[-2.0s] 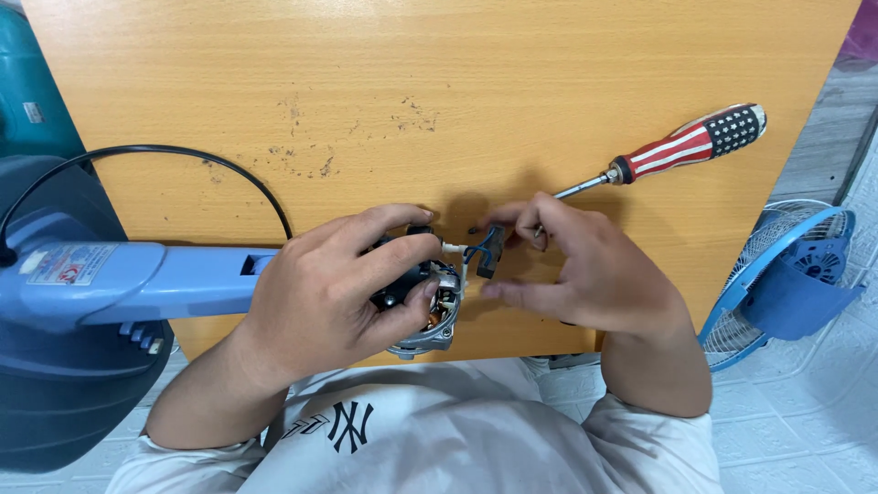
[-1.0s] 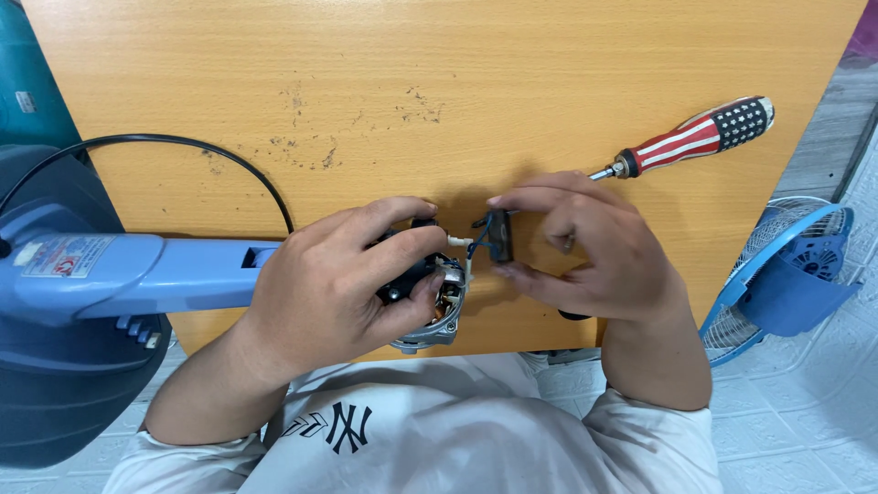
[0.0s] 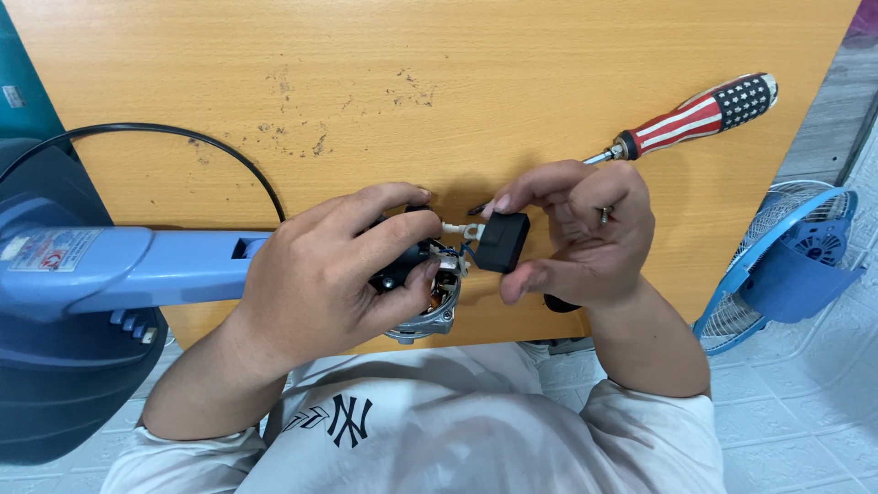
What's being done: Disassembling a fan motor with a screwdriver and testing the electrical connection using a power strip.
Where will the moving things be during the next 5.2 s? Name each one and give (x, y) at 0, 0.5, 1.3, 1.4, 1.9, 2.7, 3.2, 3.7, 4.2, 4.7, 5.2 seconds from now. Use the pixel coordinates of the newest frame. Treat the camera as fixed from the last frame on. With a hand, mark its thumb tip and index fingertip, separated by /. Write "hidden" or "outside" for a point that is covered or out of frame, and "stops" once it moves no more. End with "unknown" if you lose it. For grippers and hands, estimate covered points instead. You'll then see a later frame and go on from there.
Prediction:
black box capacitor: (502, 242) (483, 252) (460, 209) (461, 206) (454, 212) (476, 235) (473, 246) (481, 264) (488, 291) (500, 304) (475, 298)
small metal screw: (604, 215) (593, 213) (521, 142) (516, 140) (508, 144) (543, 177) (550, 231) (568, 233) (569, 270) (582, 249) (561, 259)
left hand: (426, 265)/(432, 222) (423, 267)/(426, 205) (429, 270)/(420, 197) (431, 269)/(421, 197) (439, 271)/(424, 192) (440, 267)/(427, 194) (431, 271)/(435, 202) (436, 274)/(445, 222) (438, 296)/(478, 259) (456, 288)/(453, 270) (446, 274)/(449, 259)
right hand: (519, 301)/(589, 221) (504, 301)/(578, 224) (456, 252)/(523, 180) (457, 246)/(521, 176) (455, 250)/(514, 181) (486, 293)/(569, 209) (484, 284)/(559, 250) (501, 281)/(572, 258) (507, 315)/(573, 286) (533, 322)/(600, 268) (501, 318)/(571, 281)

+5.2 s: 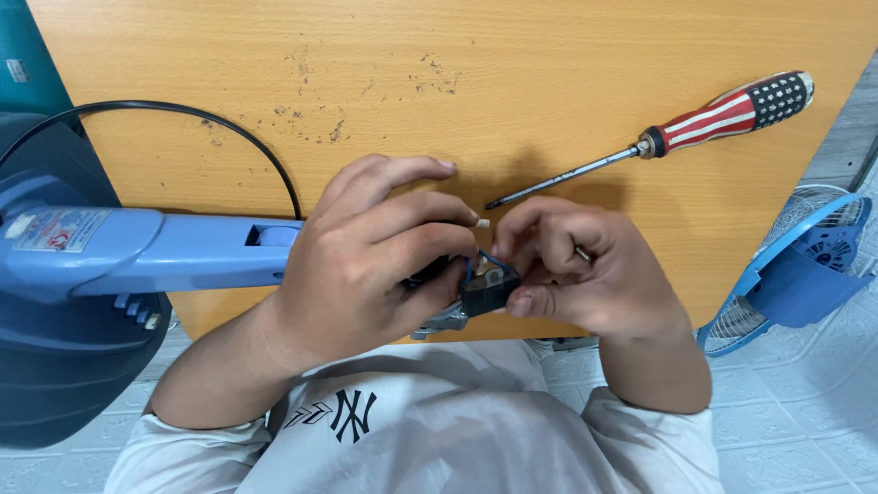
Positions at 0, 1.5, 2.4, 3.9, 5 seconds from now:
black box capacitor: (490, 291) (456, 228) (466, 199) (478, 216) (483, 236)
small metal screw: (582, 254) (581, 230) (553, 263) (573, 234) (568, 260)
fan motor on blue stand: (436, 277) (444, 285) (451, 280) (450, 269) (454, 254)
left hand: (463, 265)/(468, 249) (452, 267)/(494, 207) (454, 220)/(498, 180) (467, 254)/(496, 174) (459, 281)/(481, 201)
right hand: (517, 312)/(591, 277) (498, 246)/(584, 254) (493, 230)/(546, 265) (491, 238)/(559, 246) (483, 274)/(560, 270)

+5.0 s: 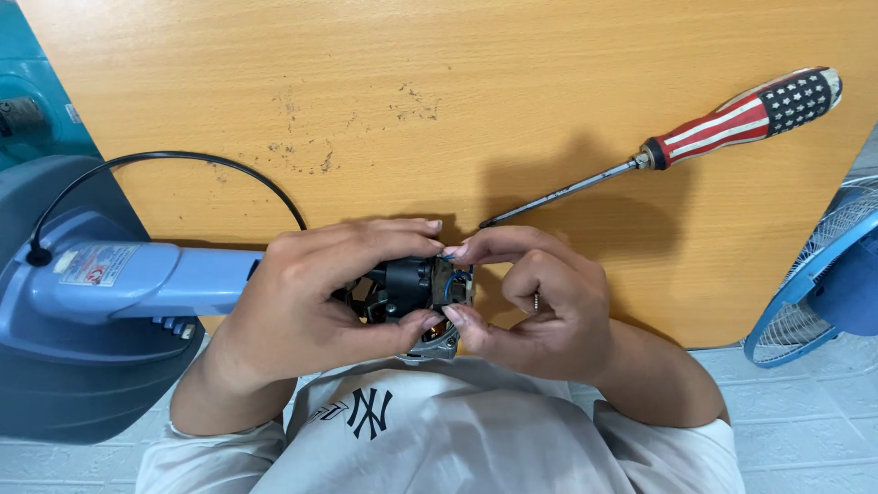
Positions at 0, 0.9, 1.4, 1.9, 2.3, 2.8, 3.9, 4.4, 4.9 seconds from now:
black box capacitor: (444, 281) (448, 290) (442, 290) (439, 298) (435, 301) (420, 312) (432, 305) (436, 305) (435, 294)
small metal screw: (535, 301) (540, 295) (548, 282) (545, 277) (543, 279) (531, 288) (489, 264) (460, 265) (451, 264)
fan motor on blue stand: (414, 302) (413, 311) (407, 314) (398, 330) (393, 333) (385, 335) (395, 329) (401, 320) (401, 306)
left hand: (425, 326)/(434, 250) (416, 313)/(430, 266) (415, 301)/(412, 278) (423, 330)/(422, 277) (424, 329)/(418, 279) (410, 333)/(412, 287) (414, 330)/(416, 269) (419, 323)/(422, 268) (423, 318)/(417, 252)
right hand: (453, 316)/(523, 312) (459, 323)/(527, 310) (464, 313)/(531, 297) (464, 311)/(525, 292) (465, 310)/(523, 292) (538, 310)/(532, 297) (477, 275)/(486, 255) (463, 284)/(462, 261) (460, 288)/(453, 258)

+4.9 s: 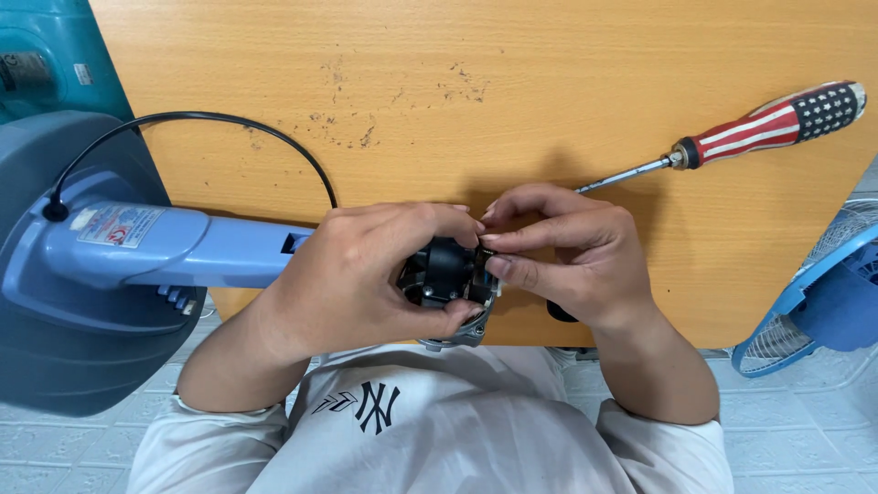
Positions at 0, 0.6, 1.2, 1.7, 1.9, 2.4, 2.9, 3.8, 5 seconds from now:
flag-pattern screwdriver: (700, 148) (700, 148) (700, 148) (700, 148) (700, 148) (686, 145) (784, 221) (713, 222) (712, 251)
left hand: (463, 302)/(472, 233) (465, 308)/(472, 240) (467, 308)/(478, 252) (466, 300)/(472, 246) (462, 299)/(472, 242) (457, 289)/(470, 236) (455, 292)/(465, 238) (457, 294)/(472, 241) (461, 293)/(475, 244)
right hand: (495, 276)/(493, 245) (506, 279)/(497, 254) (506, 283)/(501, 232) (499, 274)/(497, 199) (560, 254)/(584, 169) (721, 170)/(769, 97) outside/(868, 213) outside/(868, 200) outside/(848, 229)

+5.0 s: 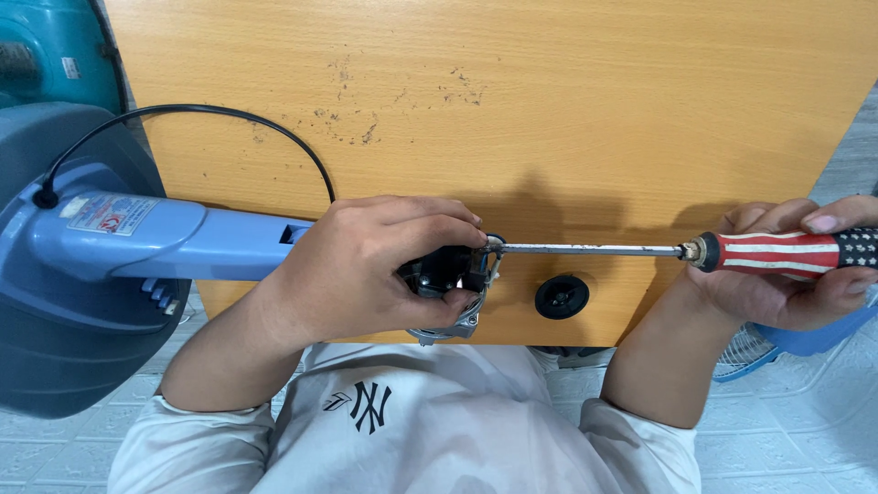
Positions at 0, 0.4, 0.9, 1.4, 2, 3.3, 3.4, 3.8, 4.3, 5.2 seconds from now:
flag-pattern screwdriver: (700, 251) (698, 251) (697, 252) (703, 253) (694, 231) (699, 239) (699, 239) (700, 254) (691, 288) (669, 294)
right hand: (863, 287)/(829, 232) (865, 282)/(829, 234) (860, 281)/(832, 243) (865, 269)/(830, 225) (858, 236)/(817, 201) (863, 249)/(835, 217) (863, 248)/(835, 215) (854, 278)/(830, 240) (841, 337)/(825, 291) (775, 345)/(824, 310)

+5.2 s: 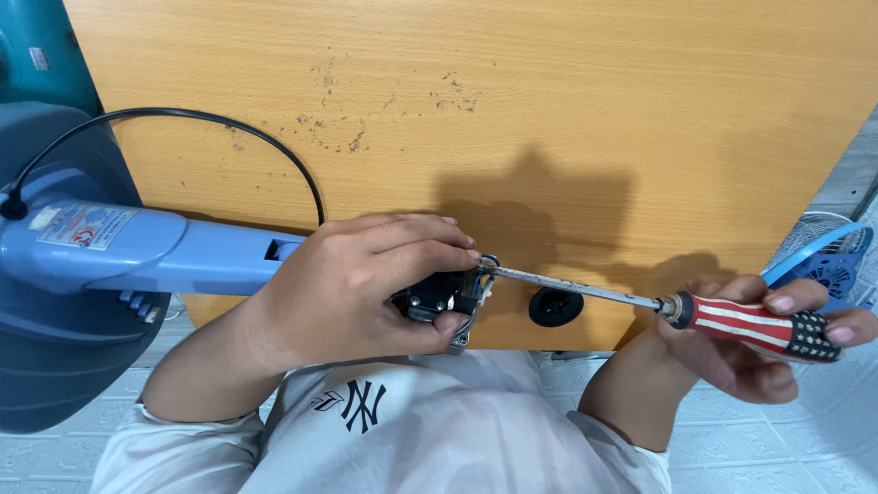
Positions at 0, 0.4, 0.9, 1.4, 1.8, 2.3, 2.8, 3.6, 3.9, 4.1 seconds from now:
flag-pattern screwdriver: (672, 309) (667, 283) (666, 296) (664, 289) (662, 283) (667, 293) (665, 281) (664, 274) (664, 279) (664, 285)
left hand: (450, 309)/(462, 257) (450, 311)/(468, 257) (448, 313)/(465, 258) (448, 315)/(465, 261) (448, 315)/(465, 262) (449, 317)/(466, 261) (449, 317)/(468, 265) (450, 316)/(475, 263) (454, 326)/(472, 265) (468, 327)/(475, 264)
right hand: (779, 366)/(834, 335) (782, 311)/(824, 286) (774, 332)/(823, 306) (777, 326)/(819, 294) (781, 315)/(817, 284) (785, 320)/(818, 288) (787, 311)/(819, 277) (787, 302)/(815, 271) (784, 305)/(816, 278) (788, 312)/(814, 285)

